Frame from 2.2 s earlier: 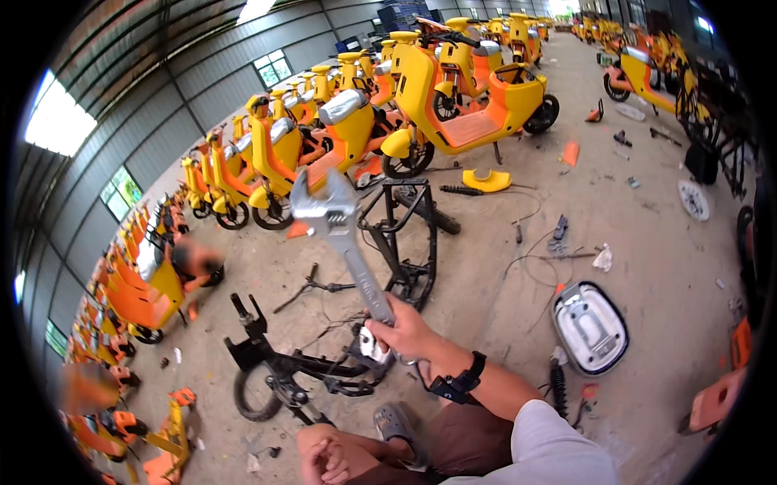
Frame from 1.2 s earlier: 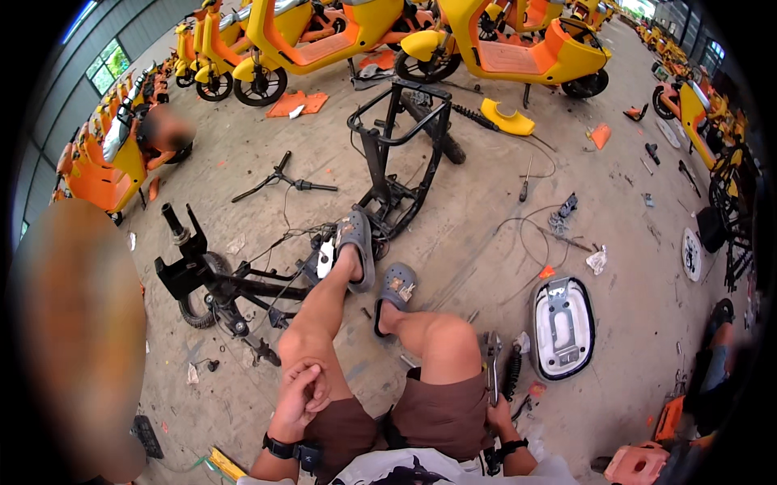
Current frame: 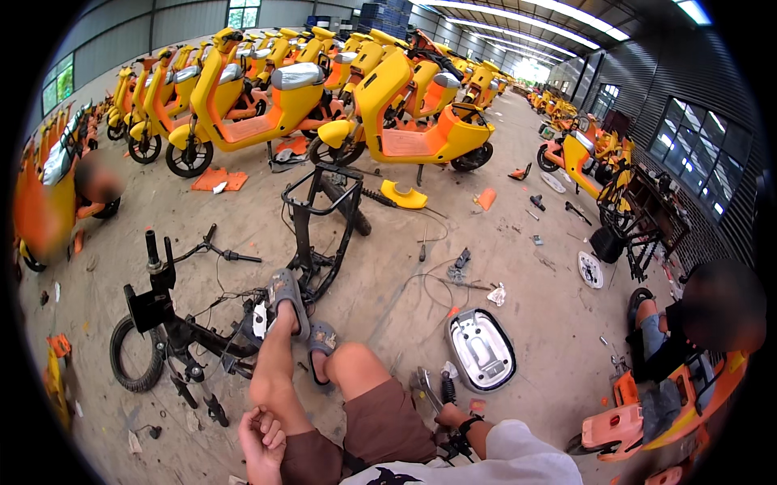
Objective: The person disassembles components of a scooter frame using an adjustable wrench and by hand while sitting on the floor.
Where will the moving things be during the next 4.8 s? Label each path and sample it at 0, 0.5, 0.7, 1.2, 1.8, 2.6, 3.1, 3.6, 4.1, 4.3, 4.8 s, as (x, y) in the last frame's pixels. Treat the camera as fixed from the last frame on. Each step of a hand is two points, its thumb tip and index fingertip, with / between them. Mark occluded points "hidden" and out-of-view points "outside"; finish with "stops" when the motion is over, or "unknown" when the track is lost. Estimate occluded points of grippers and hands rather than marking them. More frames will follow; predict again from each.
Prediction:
large silver adjustable wrench: (433, 399) (422, 385) (415, 375) (388, 338) (190, 388) (134, 344) (134, 333) (188, 318) (202, 302) (189, 358) (149, 368)
left hand: (254, 408)/(261, 409) (276, 409)/(278, 420) (278, 410)/(281, 419) (294, 390)/(308, 383) (179, 372)/(187, 370) (138, 309)/(150, 316) (111, 326)/(123, 301) (246, 367)/(242, 357) (292, 331)/(278, 336) (276, 445)/(263, 428) (165, 456)/(135, 424)
right hand: (435, 420)/(443, 418) (446, 418)/(450, 416) (444, 414)/(447, 409) (388, 400)/(393, 392) (225, 443)/(228, 444) (139, 366)/(147, 391) (143, 336)/(152, 357) (192, 301)/(196, 335) (210, 280)/(179, 309) (181, 320)/(171, 352) (144, 345)/(141, 363)

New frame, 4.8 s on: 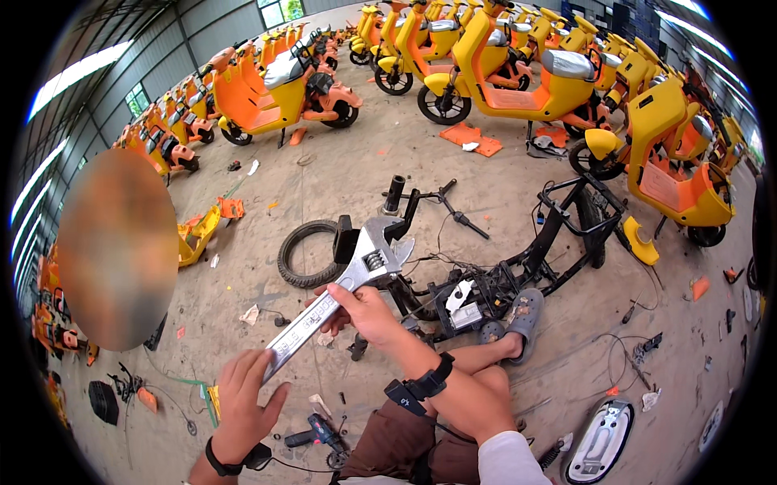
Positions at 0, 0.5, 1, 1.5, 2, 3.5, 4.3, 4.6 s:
large silver adjustable wrench: (325, 309) (331, 305) (295, 214) (317, 203) (320, 216) (422, 304) (391, 354) (440, 347)
left hand: (279, 386)/(271, 353) (304, 336)/(295, 329) (246, 248)/(249, 231) (263, 214)/(272, 199) (272, 241)/(274, 225) (452, 340)/(450, 345) (378, 414)/(388, 400) (336, 415)/(379, 401)
right hand: (334, 285)/(318, 295) (331, 336)/(330, 309) (381, 329)/(380, 326) (388, 316)/(385, 312) (383, 321)/(381, 320) (399, 303)/(433, 268) (360, 347)/(377, 354) (413, 318)/(428, 331)

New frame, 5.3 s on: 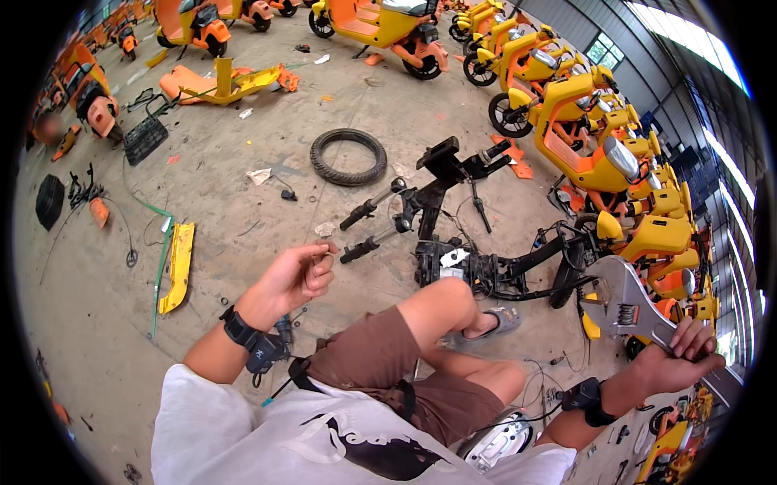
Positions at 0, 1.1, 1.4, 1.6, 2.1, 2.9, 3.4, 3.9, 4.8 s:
large silver adjustable wrench: (665, 333) (484, 73) (466, 73) (455, 87) (441, 163) (514, 138) (486, 89) (467, 89) (450, 106)
left hand: (326, 246)/(334, 252) (411, 173)/(414, 176) (400, 163)/(404, 167) (394, 161)/(397, 165) (391, 156)/(397, 160) (447, 189)/(447, 199) (439, 184)/(438, 195) (440, 185)/(438, 197) (435, 178)/(433, 190)
right hand: (720, 356)/(699, 346) (472, 52)/(477, 76) (448, 62)/(464, 81) (443, 82)/(458, 95) (435, 162)/(437, 151) (532, 118)/(532, 116) (475, 75)/(475, 77) (450, 82)/(453, 85) (429, 98)/(437, 100)

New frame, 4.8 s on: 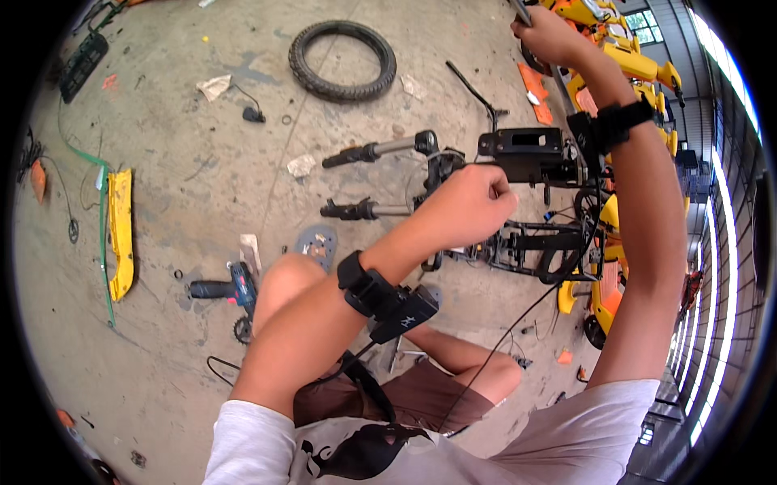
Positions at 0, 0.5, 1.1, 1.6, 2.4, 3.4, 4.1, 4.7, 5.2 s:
large silver adjustable wrench: (552, 63) (589, 117) (573, 261) (549, 266) (523, 257) (514, 177) (516, 267) (540, 301) (642, 312)
left hand: (517, 199)/(505, 210) (525, 203)/(510, 211) (533, 213)/(517, 262) (544, 324)/(535, 322) (468, 319)/(456, 308) (477, 278)/(471, 266) (468, 343)/(464, 332) (554, 330)/(577, 311) (684, 272)/(662, 294)
right hand: (525, 35)/(533, 42) (567, 39)/(569, 43) (557, 234)/(567, 223) (530, 273)/(537, 269) (557, 270)/(542, 242) (640, 388)/(636, 382) (548, 231)/(520, 223) (561, 247)/(540, 224) (501, 292)/(474, 267)

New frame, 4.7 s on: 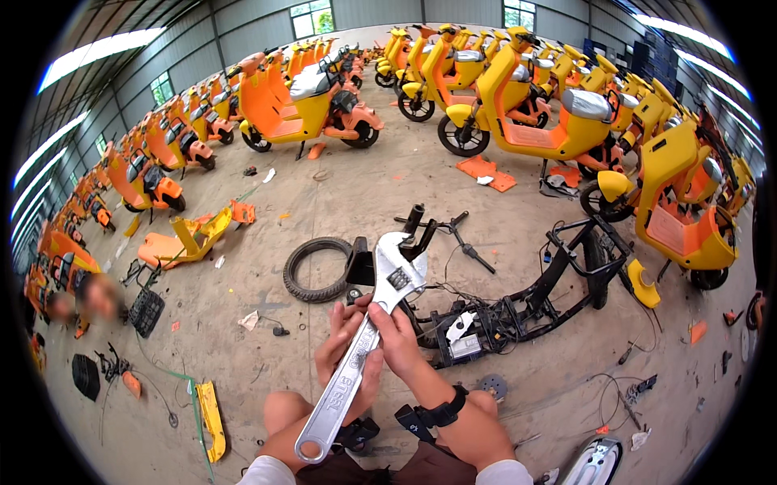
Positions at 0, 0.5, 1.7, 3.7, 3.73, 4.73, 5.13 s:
large silver adjustable wrench: (362, 346) (281, 305) (315, 232) (336, 330) (344, 334) (298, 343) (277, 268)
left hand: (383, 360)/(346, 334) (261, 271)/(262, 291) (271, 213)/(283, 228) (350, 342)/(339, 339) (361, 350)/(350, 345) (196, 338)/(244, 347) (170, 279)/(206, 285)
right hand: (377, 303)/(361, 300) (346, 354)/(334, 348) (407, 308)/(395, 312) (380, 316)/(342, 321) (384, 313)/(342, 320) (334, 406)/(319, 399) (377, 370)/(375, 377)

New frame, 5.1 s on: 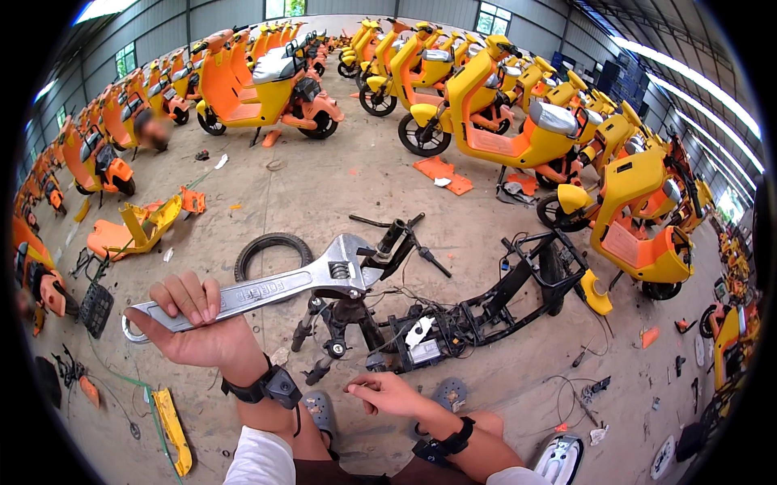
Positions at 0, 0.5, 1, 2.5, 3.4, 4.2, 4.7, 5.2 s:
large silver adjustable wrench: (253, 295) (276, 261) (352, 314) (445, 323) (458, 316) (445, 314) (577, 376) outside
silver steering stem nut: (374, 258) (379, 250) hidden (383, 251) (377, 249) (392, 255) stops
left hand: (128, 312)/(172, 318) (169, 252)/(202, 266) (347, 396)/(329, 355) (363, 266)/(357, 251) (373, 254)/(367, 240) (327, 360)/(333, 368) (356, 345)/(362, 347) (348, 336)/(355, 341)
right hand: (352, 387)/(348, 392) (351, 379)/(347, 383) (344, 375)/(341, 377) (443, 316)/(431, 305) (457, 306)/(444, 298) (448, 298)/(441, 292) (601, 346)/(592, 336) outside

